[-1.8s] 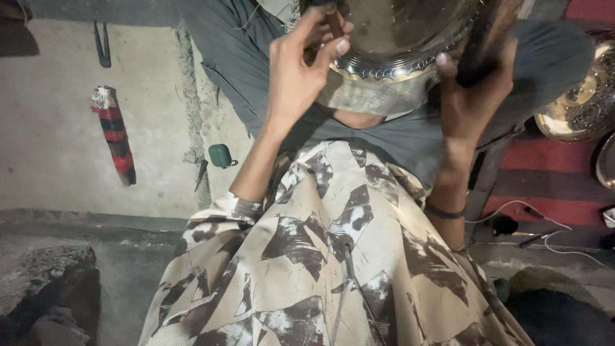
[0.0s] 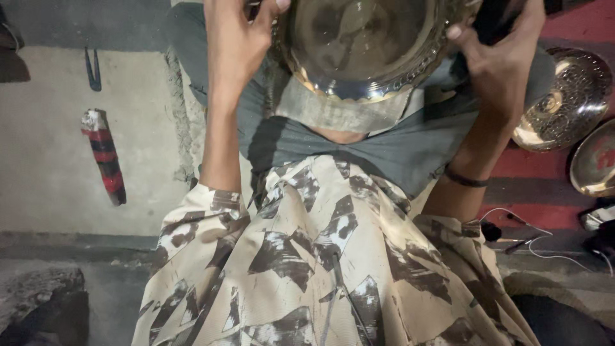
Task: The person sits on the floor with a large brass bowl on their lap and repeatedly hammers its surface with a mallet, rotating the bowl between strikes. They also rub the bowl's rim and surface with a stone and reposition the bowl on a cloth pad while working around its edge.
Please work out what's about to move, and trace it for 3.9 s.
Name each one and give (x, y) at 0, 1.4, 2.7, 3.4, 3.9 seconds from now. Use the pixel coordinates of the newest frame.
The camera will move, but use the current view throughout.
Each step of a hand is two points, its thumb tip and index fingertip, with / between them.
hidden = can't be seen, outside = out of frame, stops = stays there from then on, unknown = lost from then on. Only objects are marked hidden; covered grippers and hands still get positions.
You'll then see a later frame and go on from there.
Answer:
wooden mallet stick: (495, 12) (417, 55) (492, 66) (468, 49) (495, 73)
small metal punch: hidden (381, 76) (386, 81) (373, 78) (390, 86)
right hand: (452, 24)/outside (461, 75)/(464, 53) (458, 95)/(481, 45) (439, 80)/(440, 40) (452, 105)/(499, 52)

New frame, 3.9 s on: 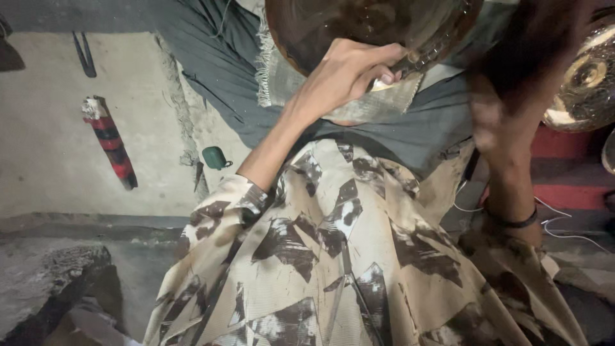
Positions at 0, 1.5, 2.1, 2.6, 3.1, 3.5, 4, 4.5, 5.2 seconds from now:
wooden mallet stick: (529, 43) (427, 42) outside (499, 20) (423, 52) (570, 44) (453, 35) (390, 21) (493, 48)
small metal punch: (404, 62) (398, 61) (378, 48) (395, 51) (401, 70) (402, 59) (392, 55) (368, 56) (404, 64)
left hand: (386, 68)/(401, 47) (373, 67)/(395, 51) (369, 66)/(376, 42) (380, 69)/(393, 49) (377, 68)/(406, 53) (367, 65)/(396, 47) (369, 66)/(388, 48) (363, 63)/(369, 42) (380, 68)/(403, 51)
right hand: (474, 80)/(536, 19) (471, 64)/(503, 15) (459, 49)/(431, 12) (470, 83)/(451, 11) (440, 101)/(481, 44) (506, 69)/(603, 4) (433, 79)/(450, 21) (427, 55)/(435, 20) (448, 88)/(466, 41)

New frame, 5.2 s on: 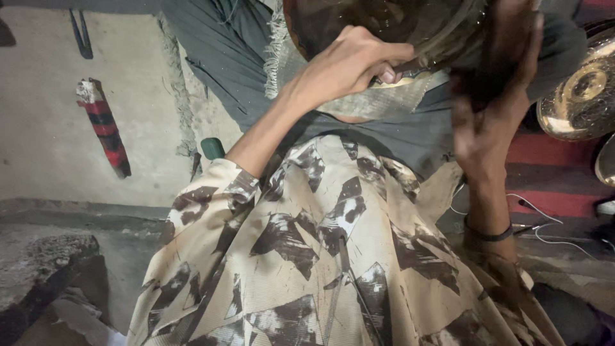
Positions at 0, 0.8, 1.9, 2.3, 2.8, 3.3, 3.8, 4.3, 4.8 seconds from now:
wooden mallet stick: (500, 53) (429, 47) (459, 28) (440, 47) (476, 52) (441, 42) (403, 37) (394, 46) (506, 70)
small metal punch: (411, 63) (404, 68) (370, 51) (397, 57) (403, 60) (401, 67) (362, 58) (346, 60) (414, 72)
left hand: (386, 66)/(411, 51) (377, 67)/(411, 53) (365, 65)/(370, 45) (370, 64)/(395, 48) (377, 65)/(400, 49) (369, 65)/(403, 53) (360, 62)/(371, 42) (356, 64)/(353, 47) (384, 74)/(414, 60)
right hand: (453, 90)/(475, 44) (449, 82)/(507, 26) (436, 72)/(434, 9) (454, 98)/(480, 27) (434, 94)/(504, 50) (450, 96)/(463, 59) (451, 69)/(443, 21) (442, 77)/(417, 19) (451, 96)/(517, 69)

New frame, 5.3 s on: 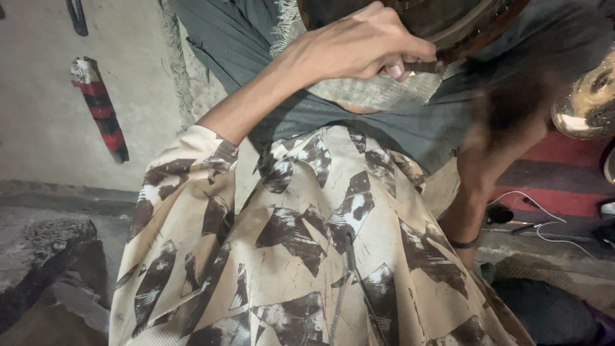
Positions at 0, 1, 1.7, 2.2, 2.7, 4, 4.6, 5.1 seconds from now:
wooden mallet stick: (529, 72) (548, 50) (516, 50) (507, 56) (476, 49) (384, 27) (504, 49) (485, 62)
small metal punch: (425, 67) (401, 31) (415, 49) (416, 47) (415, 56) (359, 52) (402, 53) (409, 56)
left hand: (393, 64)/(434, 55) (382, 41)/(406, 18) (392, 50)/(420, 38) (393, 52)/(427, 34) (385, 63)/(422, 43) (355, 58)/(361, 37) (370, 62)/(404, 44) (379, 55)/(412, 43)
right hand: (488, 101)/(562, 76) (504, 65)/(559, 48) (456, 84)/(503, 19) (467, 92)/(539, 53) (446, 107)/(524, 51) (460, 49)/outside (448, 89)/(497, 53) (436, 106)/(503, 73)

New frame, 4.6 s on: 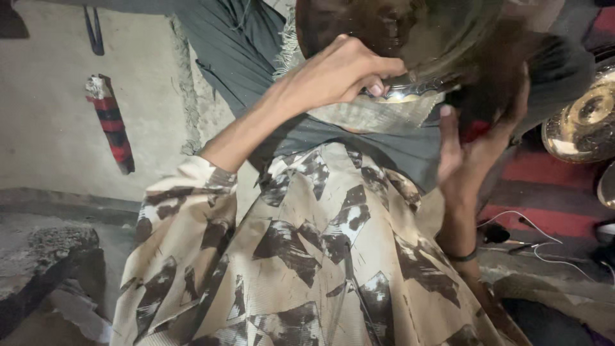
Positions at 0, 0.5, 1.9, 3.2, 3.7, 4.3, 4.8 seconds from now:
large brass bowl with scalloped rim: (399, 19) (399, 19) (399, 19) (397, 38) (398, 29) (399, 17) (399, 17)
wooden mallet stick: (495, 77) (478, 88) (454, 26) (496, 58) (525, 57) (561, 57) (562, 58)
small metal punch: (399, 78) (406, 80) (365, 62) (277, 58) (295, 61) (394, 54) (409, 71)
left hand: (369, 85)/(401, 69) (378, 79)/(408, 68) (354, 78)/(364, 58) (298, 70)/(286, 55) (315, 78)/(305, 59) (400, 76)/(401, 40) (398, 76)/(414, 60)
right hand: (442, 112)/(488, 81) (432, 128)/(494, 99) (446, 80)/(454, 20) (455, 58)/(488, 60) unknown

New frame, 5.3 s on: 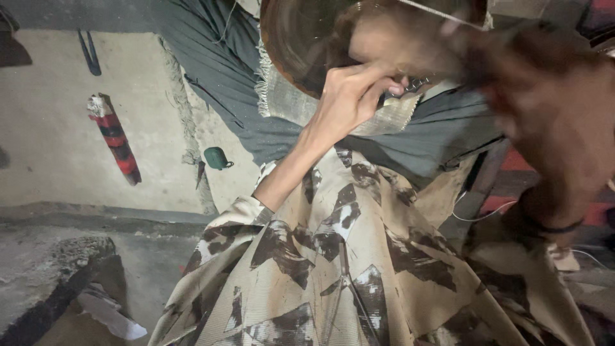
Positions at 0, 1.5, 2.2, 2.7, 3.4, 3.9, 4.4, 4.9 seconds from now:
wooden mallet stick: (437, 48) (456, 41) (385, 53) (438, 35) (448, 57) (530, 72) (413, 30) (393, 41)
small metal punch: (395, 77) (404, 79) (370, 80) (401, 66) (412, 72) (413, 73) (399, 69) (368, 68)
left hand: (388, 77)/(403, 66) (384, 78)/(406, 72) (373, 82)/(381, 66) (386, 74)/(400, 61) (386, 76)/(415, 60) (381, 81)/(417, 62) (381, 78)/(396, 62) (374, 78)/(377, 61)
right hand: (483, 72)/(514, 9) (489, 92)/(498, 64) (450, 100)/(414, 35) (484, 78)/(445, 33) (466, 110)/(489, 57) (491, 102)/(510, 62) (469, 75)/(479, 9) (465, 57)/(432, 21)

